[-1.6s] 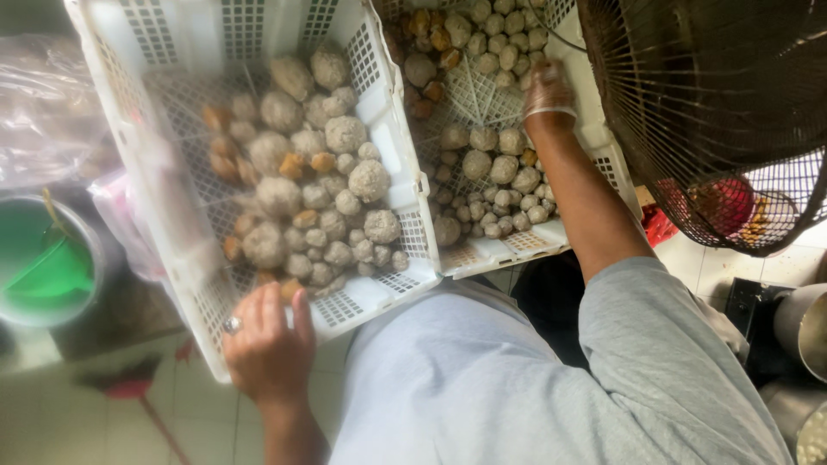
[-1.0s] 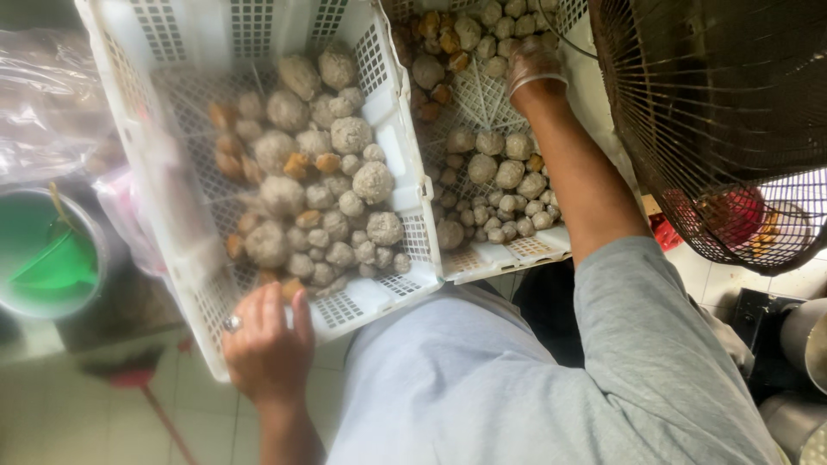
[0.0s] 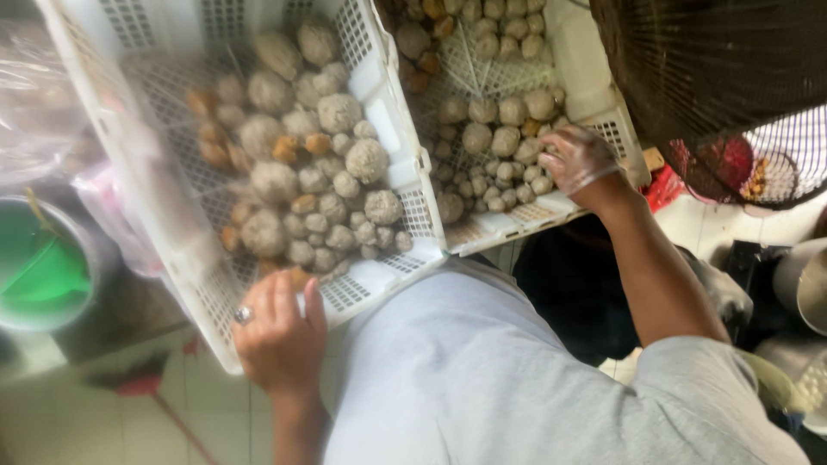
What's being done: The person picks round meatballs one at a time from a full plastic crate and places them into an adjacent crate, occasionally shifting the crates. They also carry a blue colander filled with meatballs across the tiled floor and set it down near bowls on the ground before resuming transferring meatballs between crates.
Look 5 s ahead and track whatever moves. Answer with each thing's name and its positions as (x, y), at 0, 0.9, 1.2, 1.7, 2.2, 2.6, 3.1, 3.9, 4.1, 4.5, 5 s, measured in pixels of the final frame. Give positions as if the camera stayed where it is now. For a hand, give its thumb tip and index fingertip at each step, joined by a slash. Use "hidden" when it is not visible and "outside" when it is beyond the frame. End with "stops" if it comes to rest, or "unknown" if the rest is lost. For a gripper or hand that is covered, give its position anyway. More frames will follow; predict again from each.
medium grey meatball: (530, 151) (529, 150) (521, 27) (506, 25) (506, 25) hidden hidden hidden hidden hidden hidden
left hand: (311, 279)/(282, 271) (309, 275)/(281, 270) (303, 276)/(275, 272) stops
right hand: (546, 156)/(546, 144) (535, 155)/(531, 140) (507, 46)/(521, 13) (506, 51)/(506, 26) (476, 130)/(462, 114) (493, 119)/(489, 97) (492, 183)/(471, 158) (496, 169)/(493, 166) (515, 155)/(516, 151) (518, 136)/(512, 99) (470, 175)/(478, 130)

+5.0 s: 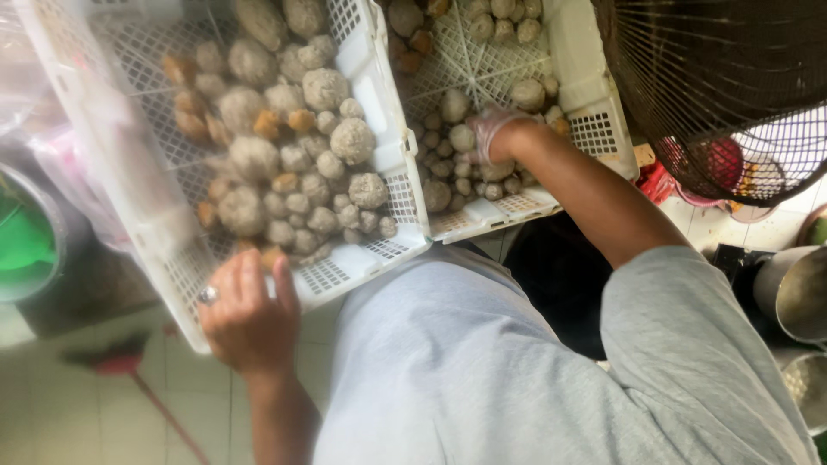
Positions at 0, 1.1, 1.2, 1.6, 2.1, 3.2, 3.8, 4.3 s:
large grey meatball: (435, 195) hidden hidden (481, 104) (488, 99) (478, 109) (423, 86) (427, 79)
right hand: (460, 162)/(471, 117) (430, 222)/(421, 188) (428, 220)/(430, 197) (474, 115)/(473, 96) (493, 163)/(488, 134) (470, 129)/(472, 118) (434, 114)/(435, 95) (438, 187)/(440, 176)

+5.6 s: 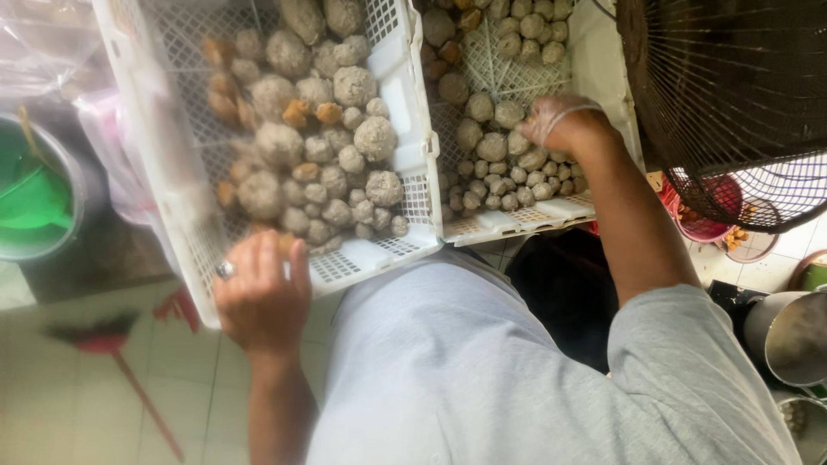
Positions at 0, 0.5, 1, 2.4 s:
small brown fried meatball: hidden (449, 54) hidden (455, 18)
right hand: (521, 128)/(543, 117) (457, 66)/(456, 45) (433, 64)/(439, 41) outside/(433, 2)

